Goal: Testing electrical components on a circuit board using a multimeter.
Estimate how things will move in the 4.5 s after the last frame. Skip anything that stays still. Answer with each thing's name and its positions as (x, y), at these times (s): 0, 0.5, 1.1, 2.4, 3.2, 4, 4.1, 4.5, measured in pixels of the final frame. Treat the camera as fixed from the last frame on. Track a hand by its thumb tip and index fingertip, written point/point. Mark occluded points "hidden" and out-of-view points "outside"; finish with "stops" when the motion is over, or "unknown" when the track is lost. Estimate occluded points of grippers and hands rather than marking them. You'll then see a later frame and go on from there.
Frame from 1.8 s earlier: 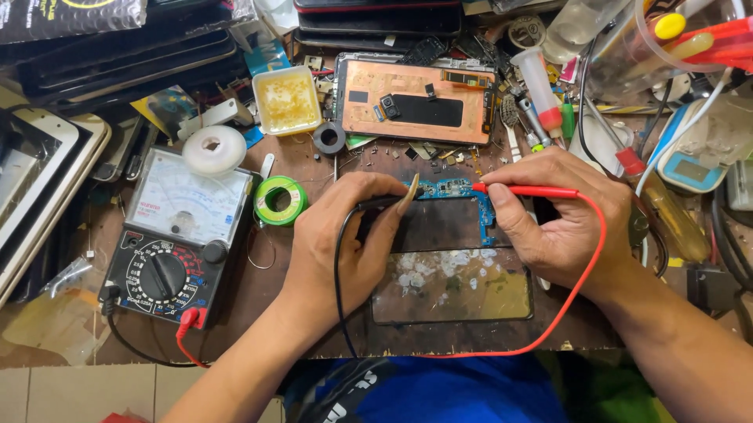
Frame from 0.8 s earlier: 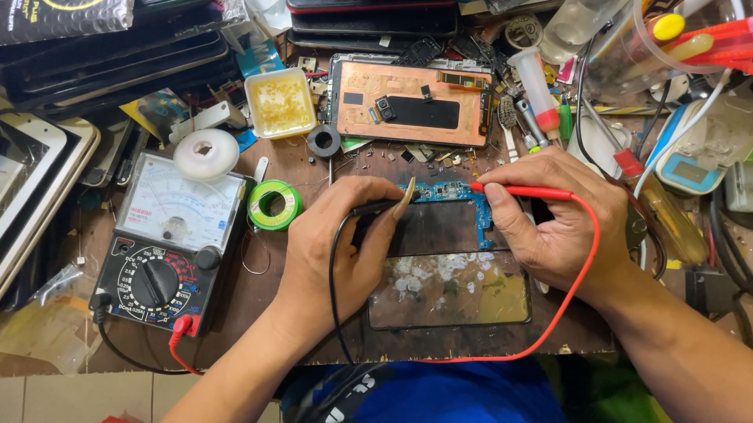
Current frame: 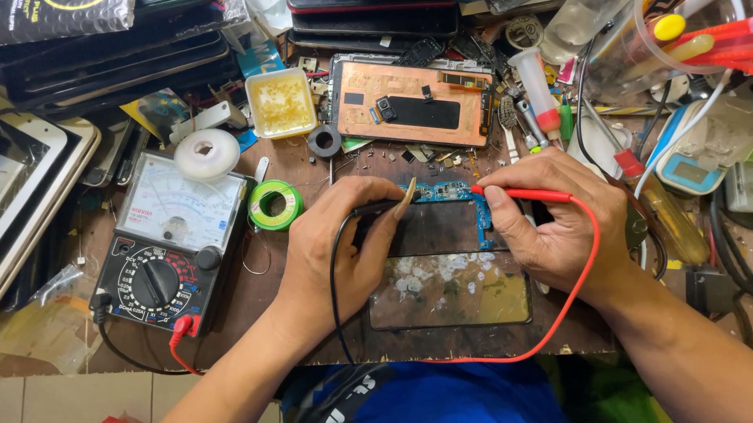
red multimeter probe: (521, 194) (521, 193) (521, 194) (496, 216) (495, 211) stops
right hand: (491, 183)/(484, 186) (491, 184)/(484, 186) (492, 184)/(487, 186) (464, 210)/(456, 196) (464, 204)/(455, 192) stops

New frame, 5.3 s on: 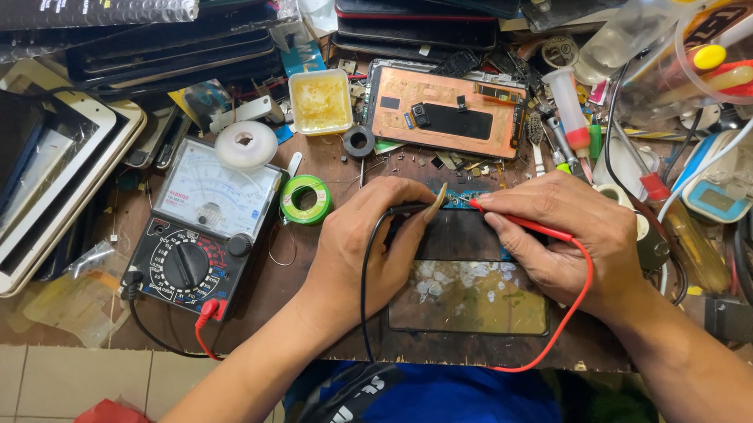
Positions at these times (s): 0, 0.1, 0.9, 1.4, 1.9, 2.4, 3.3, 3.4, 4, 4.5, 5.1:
red multimeter probe: (522, 222) (522, 222) (522, 222) (522, 222) (521, 222) (520, 222) (526, 222) (530, 222) (544, 221) (511, 218) (503, 218)
black multimeter probe: (411, 208) (410, 208) (410, 208) (410, 208) (411, 208) (411, 208) (405, 206) (399, 205) (388, 206) stops
left hand: (428, 207)/(429, 204) (428, 207)/(429, 204) (428, 207)/(428, 204) (428, 207)/(429, 204) (429, 207)/(430, 204) (429, 206)/(430, 203) (427, 203)/(427, 201) (423, 201)/(423, 199) (409, 203)/(408, 201) stops
right hand: (490, 214)/(483, 201) (490, 214)/(482, 201) (491, 214)/(482, 201) (490, 213)/(482, 200) (491, 215)/(482, 202) (489, 215)/(481, 202) (493, 212)/(485, 201) (496, 210)/(488, 201) (506, 215)/(494, 204) (479, 208)/(470, 201) (474, 212)/(464, 202)

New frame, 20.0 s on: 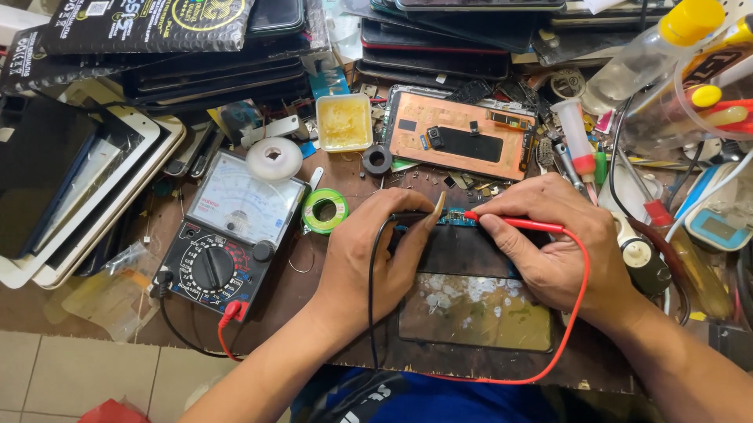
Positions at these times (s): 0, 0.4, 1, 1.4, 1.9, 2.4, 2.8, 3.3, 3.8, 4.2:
red multimeter probe: (514, 222) (514, 222) (513, 226) (498, 221) stops
left hand: (431, 216)/(429, 213) (432, 215)/(429, 213) (419, 216)/(417, 218) stops
right hand: (486, 218)/(478, 213) (487, 218)/(479, 213) (483, 223)/(475, 214) (470, 221)/(461, 214) stops

